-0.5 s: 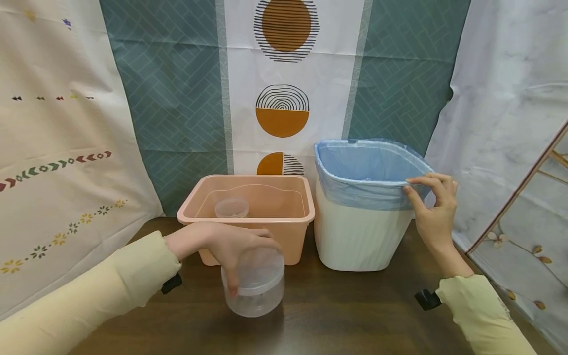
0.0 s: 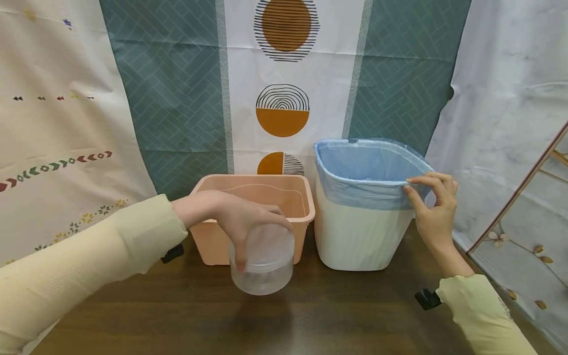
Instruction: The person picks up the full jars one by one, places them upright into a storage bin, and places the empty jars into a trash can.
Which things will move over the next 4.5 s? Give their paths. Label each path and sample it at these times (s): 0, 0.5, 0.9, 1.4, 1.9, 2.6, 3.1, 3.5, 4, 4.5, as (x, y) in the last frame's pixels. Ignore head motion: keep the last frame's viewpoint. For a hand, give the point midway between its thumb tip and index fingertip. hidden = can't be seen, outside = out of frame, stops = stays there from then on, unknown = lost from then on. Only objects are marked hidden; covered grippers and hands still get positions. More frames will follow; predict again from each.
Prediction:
clear round plastic jar with lid: (262, 259) (267, 246) (275, 227) (292, 187) (323, 159) (354, 155) (357, 148) (356, 152) (354, 157) (354, 157)
left hand: (268, 255) (273, 238) (282, 218) (300, 178) (332, 149) (366, 145) (367, 138) (366, 144) (363, 153) (363, 152)

